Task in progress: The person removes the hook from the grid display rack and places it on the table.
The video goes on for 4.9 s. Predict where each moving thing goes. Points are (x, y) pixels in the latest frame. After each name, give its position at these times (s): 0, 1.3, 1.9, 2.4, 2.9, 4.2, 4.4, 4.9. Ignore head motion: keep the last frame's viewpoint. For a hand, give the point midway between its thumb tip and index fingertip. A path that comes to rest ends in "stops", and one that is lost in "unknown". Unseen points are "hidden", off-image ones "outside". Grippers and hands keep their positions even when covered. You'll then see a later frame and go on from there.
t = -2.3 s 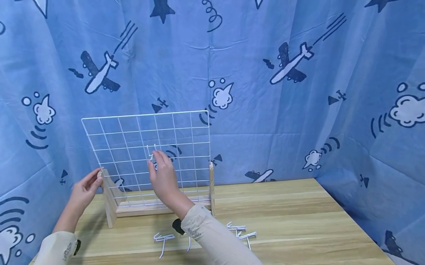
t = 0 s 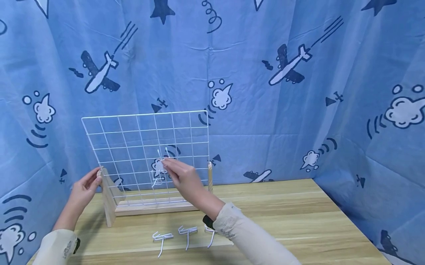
white metal display hook: (164, 158) (206, 185) (216, 200) (220, 210) (219, 222) (222, 235) stops
right hand: (170, 166) (215, 192) (226, 208) (230, 220) (231, 229) (235, 243) (235, 245) (229, 249)

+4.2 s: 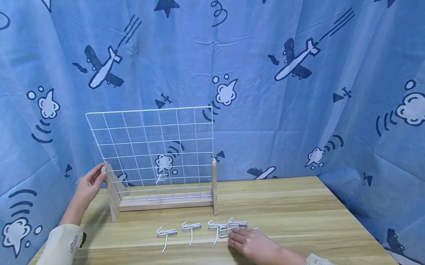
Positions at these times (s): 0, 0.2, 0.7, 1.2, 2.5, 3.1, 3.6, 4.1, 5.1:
right hand: (239, 241) (239, 242) (233, 246) (233, 249) (219, 235) (192, 208) (181, 190) (171, 180) (165, 178)

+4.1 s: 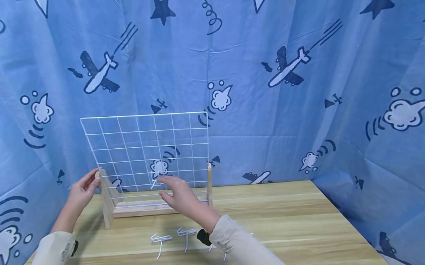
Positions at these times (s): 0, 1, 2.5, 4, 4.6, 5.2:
white metal display hook: (157, 180) (157, 180) (158, 175) (161, 174) (166, 175) (177, 182)
right hand: (165, 185) (160, 183) (162, 177) (167, 176) (175, 178) (186, 185)

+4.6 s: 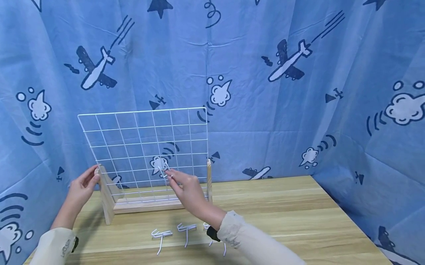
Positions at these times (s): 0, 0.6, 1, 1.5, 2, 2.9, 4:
white metal display hook: (165, 172) (177, 178) (185, 185) (192, 196) (198, 209) (198, 229) (196, 238)
right hand: (174, 175) (186, 181) (193, 189) (201, 201) (206, 214) (207, 234) (202, 246)

